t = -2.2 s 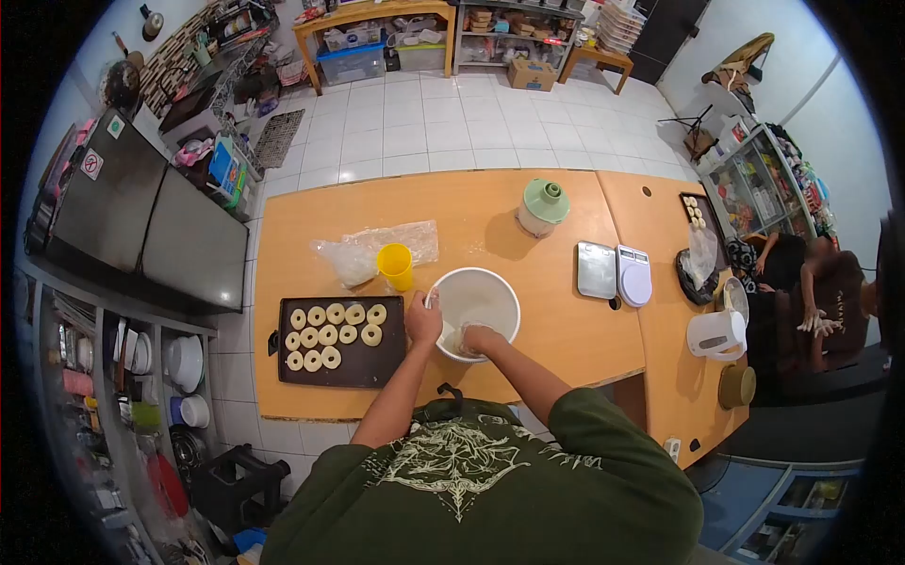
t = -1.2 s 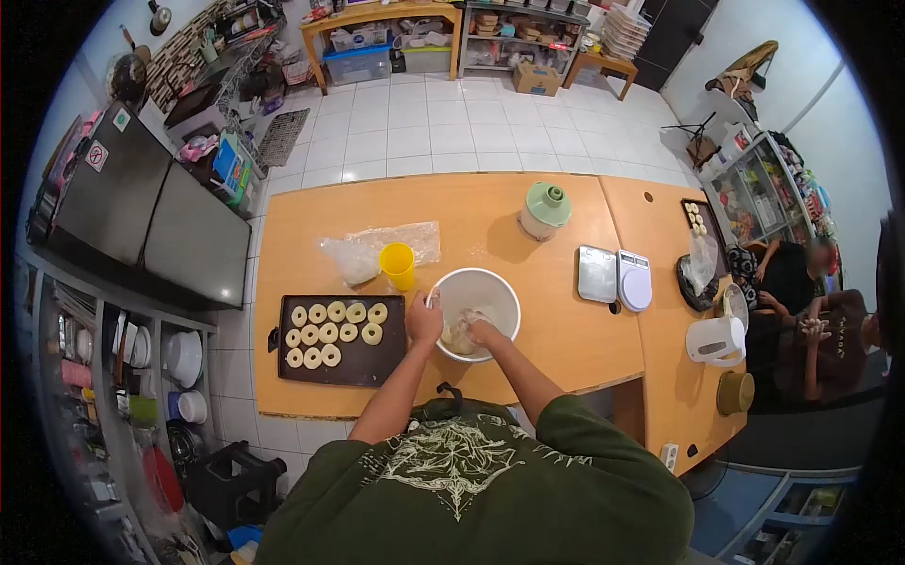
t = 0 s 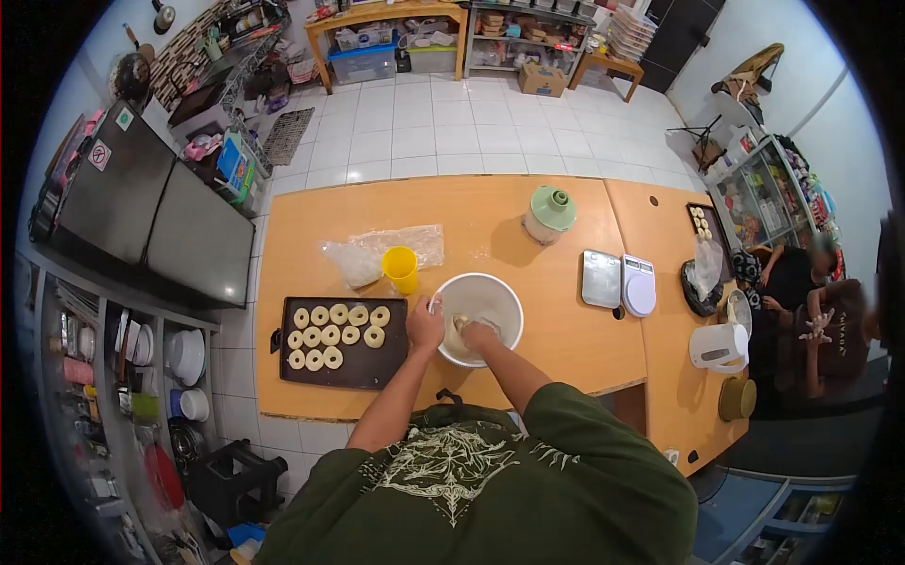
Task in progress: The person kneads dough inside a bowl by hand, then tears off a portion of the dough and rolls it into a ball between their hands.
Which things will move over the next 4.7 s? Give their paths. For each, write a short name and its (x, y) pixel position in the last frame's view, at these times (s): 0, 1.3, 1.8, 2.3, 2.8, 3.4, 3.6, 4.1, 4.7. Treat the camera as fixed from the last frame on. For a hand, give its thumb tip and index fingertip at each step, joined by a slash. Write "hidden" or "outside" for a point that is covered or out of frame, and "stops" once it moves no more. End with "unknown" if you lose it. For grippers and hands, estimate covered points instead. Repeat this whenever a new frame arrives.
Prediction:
right hand: (458, 327)/(464, 325) (454, 347)/(458, 335) (460, 321)/(461, 315) (460, 344)/(459, 330) (462, 336)/(469, 335) (474, 324)/(476, 327) (474, 331)/(478, 330) (465, 346)/(465, 341) (455, 307)/(457, 305)

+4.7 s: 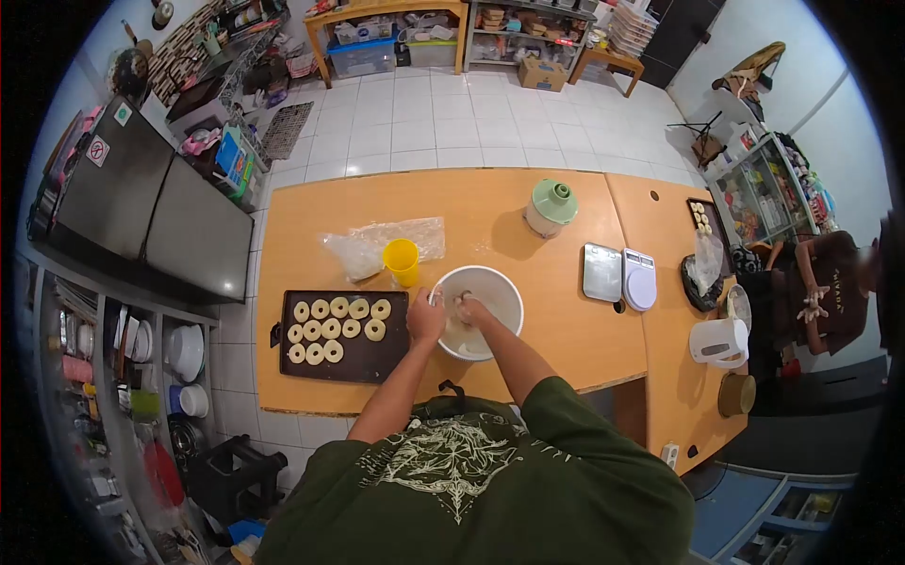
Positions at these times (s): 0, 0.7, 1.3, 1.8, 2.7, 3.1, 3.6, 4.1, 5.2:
pale lump of dough: (462, 314) (455, 339) (456, 333) (460, 331) (461, 335) (466, 322) (462, 332) (456, 336) (464, 333)
right hand: (456, 299)/(458, 297) (460, 341)/(461, 339) (443, 321)/(450, 311) (467, 319)/(467, 301) (465, 341)/(466, 324) (460, 304)/(471, 297) (455, 337)/(457, 319) (473, 345)/(474, 338) (458, 328)/(459, 321)

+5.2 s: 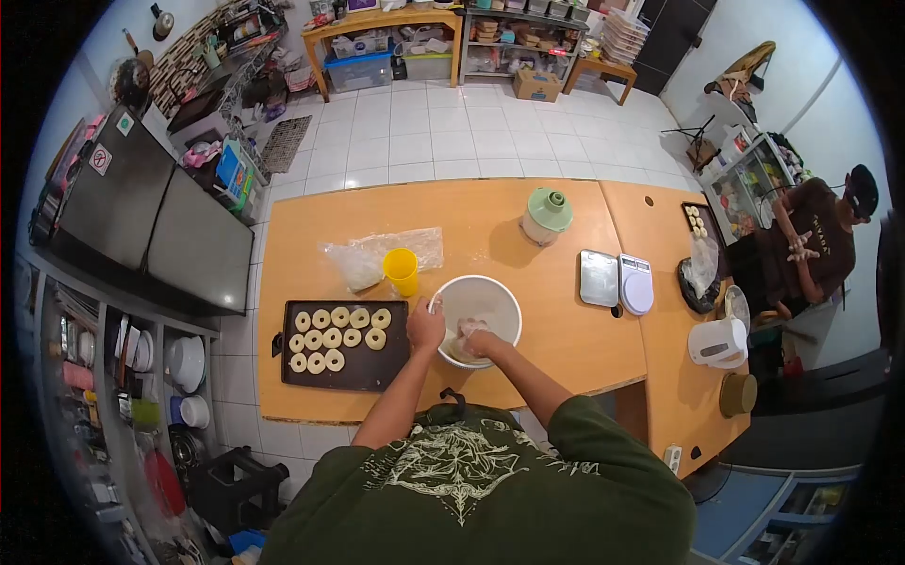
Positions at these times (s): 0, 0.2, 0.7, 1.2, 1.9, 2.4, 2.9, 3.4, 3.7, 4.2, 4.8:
pale lump of dough: (464, 340) (457, 345) (461, 338) (465, 322) (463, 322) (463, 314) (462, 333) (470, 323) (474, 312) (460, 330) (469, 299)
left hand: (438, 294)/(431, 305) (438, 293)/(430, 304) (438, 295)/(430, 306) (438, 296)/(430, 306) (437, 295)/(429, 303) (438, 295)/(430, 305) (438, 294)/(430, 303) (438, 293)/(431, 303) (440, 292)/(431, 305) (439, 294)/(431, 307) (472, 290)/(468, 290)
right hand: (458, 335)/(458, 328) (465, 354)/(468, 348) (450, 335)/(457, 333) (456, 315)/(462, 300) (451, 315)/(452, 311) (449, 308)/(456, 297) (438, 339)/(444, 315) (446, 323)/(452, 306) (458, 305)/(462, 295) (446, 313)/(452, 312) (473, 289)/(468, 288)

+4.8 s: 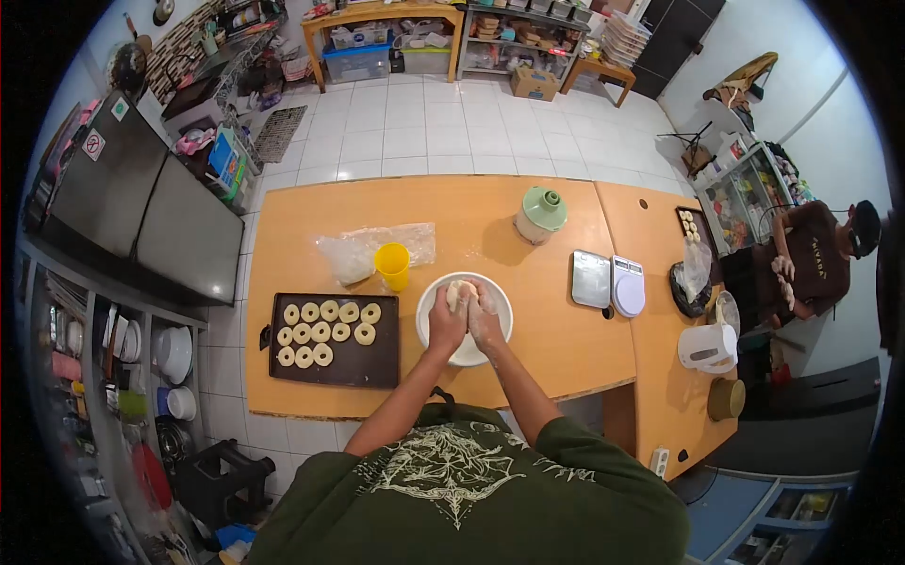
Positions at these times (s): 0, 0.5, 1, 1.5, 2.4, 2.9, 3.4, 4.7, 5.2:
pale lump of dough: (461, 297) (476, 296) (479, 300) (483, 303) (472, 304) (469, 306) (483, 303) stops
left hand: (465, 288)/(461, 288) (463, 266)/(466, 281) (444, 264)/(451, 288) (456, 271)/(474, 274) (456, 277)/(456, 278) (454, 274)/(458, 283) (447, 266)/(460, 279) (440, 267)/(456, 278) (438, 264)/(452, 274)
right hand: (466, 287)/(460, 285) (494, 271)/(492, 277) (517, 275)/(512, 283) (500, 272)/(471, 276) (480, 275)/(475, 277) (487, 277)/(476, 286) (522, 268)/(508, 286) (493, 282)/(494, 280) (515, 278)/(500, 287)

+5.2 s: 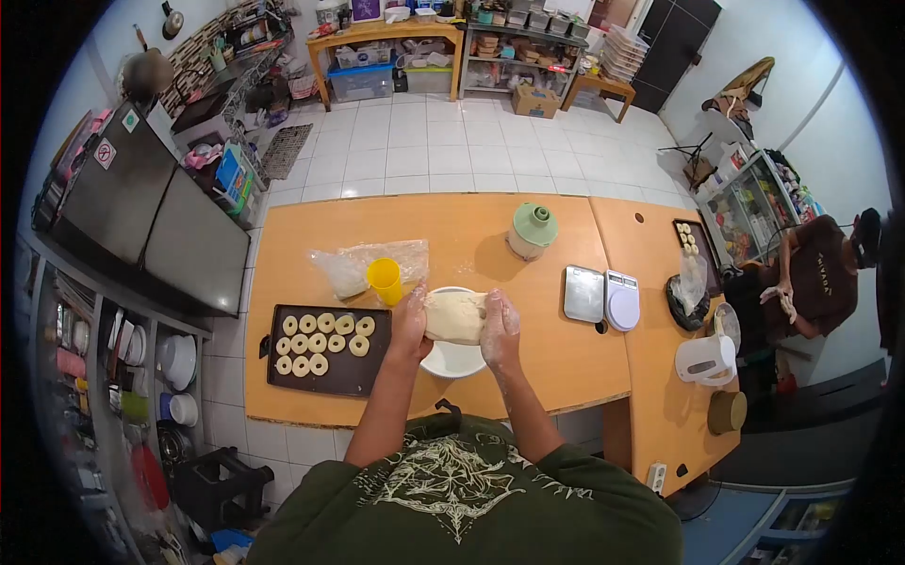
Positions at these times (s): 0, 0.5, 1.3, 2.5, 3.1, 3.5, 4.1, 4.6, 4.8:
left hand: (419, 277)/(432, 286) (434, 281)/(467, 280) (428, 287)/(447, 303) (432, 270)/(450, 276) (444, 293)/(464, 292) (428, 295)/(442, 299) (420, 285)/(436, 291) (421, 283)/(433, 285) (425, 281)/(441, 281)
right hand: (492, 290)/(478, 299) (480, 290)/(457, 291) (451, 300)/(460, 291) (491, 280)/(468, 283) (477, 296)/(452, 296) (460, 300)/(457, 307) (458, 296)/(456, 303) (479, 289)/(470, 299) (487, 283)/(472, 294)

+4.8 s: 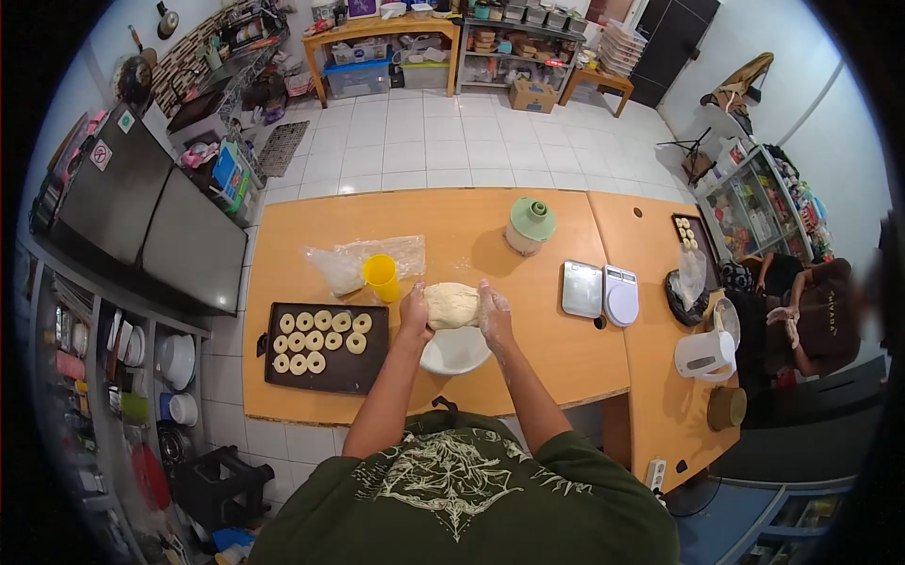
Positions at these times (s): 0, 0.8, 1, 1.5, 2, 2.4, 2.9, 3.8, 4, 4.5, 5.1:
pale lump of dough: (451, 305) (440, 316) (434, 314) (440, 304) (442, 314) (446, 311) (449, 310) (449, 323) (450, 327) (452, 327) (443, 320)
left hand: (421, 277)/(437, 277) (430, 295)/(449, 289) (412, 300)/(427, 288) (413, 290)/(430, 290) (418, 282)/(430, 297) (412, 274)/(422, 299) (422, 280)/(438, 289) (413, 294)/(402, 295) (418, 306)/(406, 307) stops
right hand: (483, 278)/(469, 290) (438, 278)/(454, 288) (447, 285)/(462, 289) (457, 297)/(452, 291) (456, 289)/(453, 299) (472, 284)/(465, 300) (477, 280)/(452, 285) (448, 293)/(449, 302) (431, 317)/(443, 314) (438, 316)/(445, 313) (426, 323)/(432, 306)

